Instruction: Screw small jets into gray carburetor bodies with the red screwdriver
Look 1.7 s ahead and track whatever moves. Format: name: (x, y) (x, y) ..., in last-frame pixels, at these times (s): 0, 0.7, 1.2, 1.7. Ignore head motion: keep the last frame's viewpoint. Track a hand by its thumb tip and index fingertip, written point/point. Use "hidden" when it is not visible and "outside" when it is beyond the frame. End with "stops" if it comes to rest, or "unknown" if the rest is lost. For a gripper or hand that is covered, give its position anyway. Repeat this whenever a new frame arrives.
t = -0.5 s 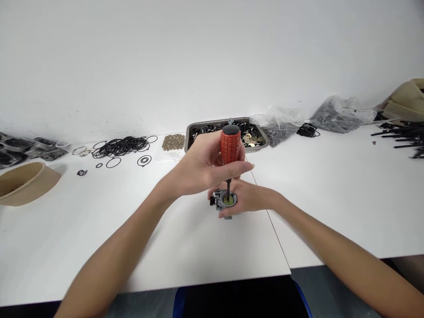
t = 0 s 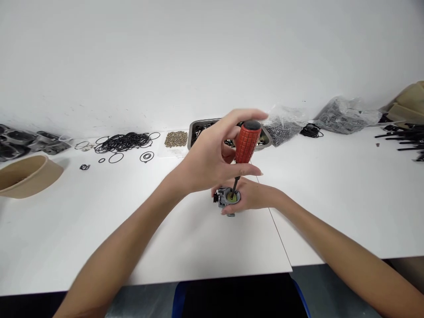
left hand: (260, 171)/(270, 129) (250, 147)/(266, 129) (257, 150)/(265, 138) (259, 147)/(271, 138)

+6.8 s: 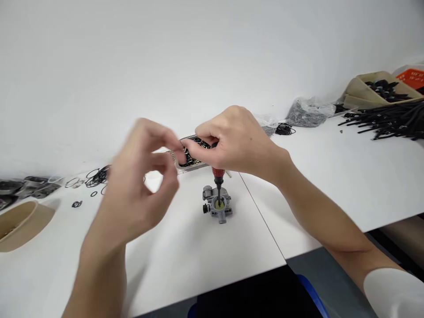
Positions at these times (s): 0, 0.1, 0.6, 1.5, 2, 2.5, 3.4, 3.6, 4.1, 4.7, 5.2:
red-handled screwdriver: (219, 172) (218, 174) (210, 177) (209, 176) (209, 178) (207, 179) (209, 179) (208, 176) (214, 180) (205, 179) (207, 180)
left hand: (191, 175)/(185, 148) (201, 177)/(190, 143) (228, 174)/(211, 152) (222, 174)/(212, 144) (223, 186)/(216, 143) (215, 177)/(212, 133) (217, 184)/(222, 141) (224, 189)/(224, 145) (223, 186)/(223, 151) (218, 183)/(225, 157) (224, 185)/(218, 166)
right hand: (193, 139)/(222, 152) (196, 136)/(221, 152) (175, 143)/(206, 160) (189, 157)/(205, 159) (196, 164)/(213, 165) (215, 159)/(198, 171) (220, 162)/(206, 176) (212, 161)/(208, 170) (199, 171)/(215, 169) (203, 159)/(201, 166) (202, 163)/(207, 164)

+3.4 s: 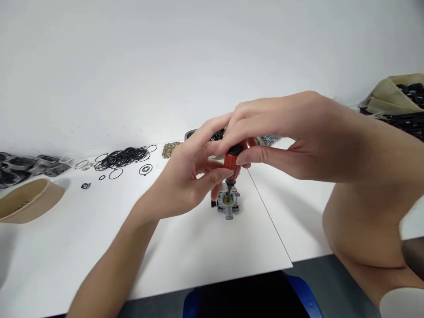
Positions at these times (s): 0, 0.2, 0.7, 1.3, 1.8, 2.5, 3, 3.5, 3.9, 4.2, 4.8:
left hand: (239, 175)/(251, 128) (247, 182)/(253, 132) (245, 179)/(251, 140) (240, 175)/(252, 147) (245, 178)/(240, 157) (243, 177)/(239, 164) (246, 183)/(246, 166) (242, 182)/(247, 156) (254, 187)/(259, 149) (249, 184)/(249, 158) (247, 181)/(242, 162)
right hand: (244, 152)/(228, 165) (236, 150)/(230, 160) (221, 160)/(238, 159) (226, 147)/(222, 155) (224, 152)/(229, 153) (235, 145)/(226, 159) (230, 155)/(235, 162) (231, 156)/(230, 164) (241, 152)/(228, 166) (234, 157)/(229, 163) (225, 162)/(229, 162)

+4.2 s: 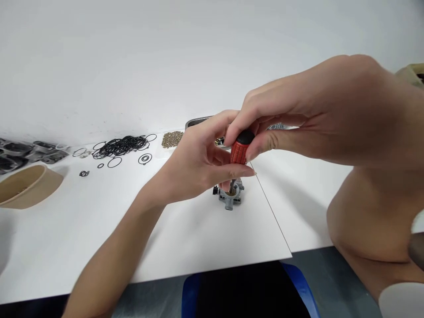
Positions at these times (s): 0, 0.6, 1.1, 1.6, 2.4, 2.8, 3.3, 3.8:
red-handled screwdriver: (238, 160) (235, 158) (227, 155) (226, 155) (230, 152) (230, 153) (231, 153) (237, 155)
left hand: (256, 172)/(257, 143) (254, 169)/(249, 148) (238, 157)/(247, 127) (245, 145)/(242, 130) (245, 148)/(227, 135) (237, 148)/(240, 132) (248, 151)/(248, 127) (252, 155)/(233, 137)
right hand: (241, 141)/(235, 148) (231, 146)/(236, 147) (249, 186)/(245, 166) (221, 206)/(214, 180) (222, 205)/(205, 175) stops

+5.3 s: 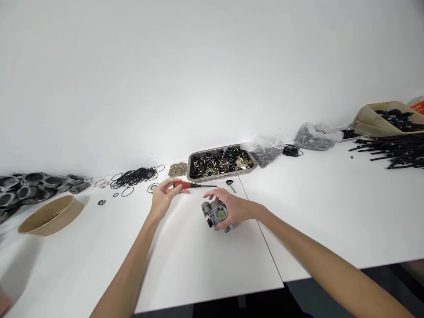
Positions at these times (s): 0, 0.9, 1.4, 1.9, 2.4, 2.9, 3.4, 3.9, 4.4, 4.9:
red-handled screwdriver: (191, 185) (197, 189) (196, 191) (195, 190) (200, 191) (199, 195) (197, 196) (197, 197) stops
gray carburetor body: (217, 214) (295, 165) (316, 168) (338, 172) (338, 172) (338, 172) (338, 172) (338, 172) (338, 172) hidden
left hand: (185, 185)/(183, 181) (184, 190)/(186, 187) (184, 190)/(185, 189) (184, 190)/(187, 190) (189, 196)/(189, 190) (188, 204)/(189, 202) (186, 203)/(187, 201) (187, 204)/(189, 201) (187, 205)/(190, 202) (195, 202)/(190, 204)
right hand: (217, 233)/(205, 200) (306, 163)/(303, 160) unknown

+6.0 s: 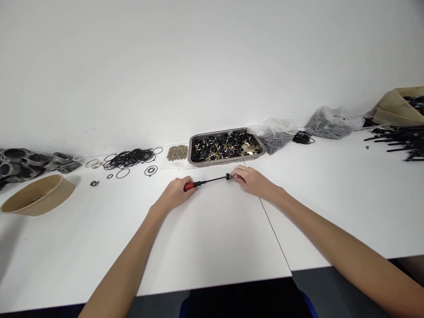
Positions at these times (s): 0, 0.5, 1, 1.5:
small metal shaft with black head: (231, 177) (230, 177) (234, 174) (236, 170)
right hand: (239, 177)/(232, 179) (237, 177)/(232, 179) (240, 173)/(235, 176) (240, 172)/(237, 172)

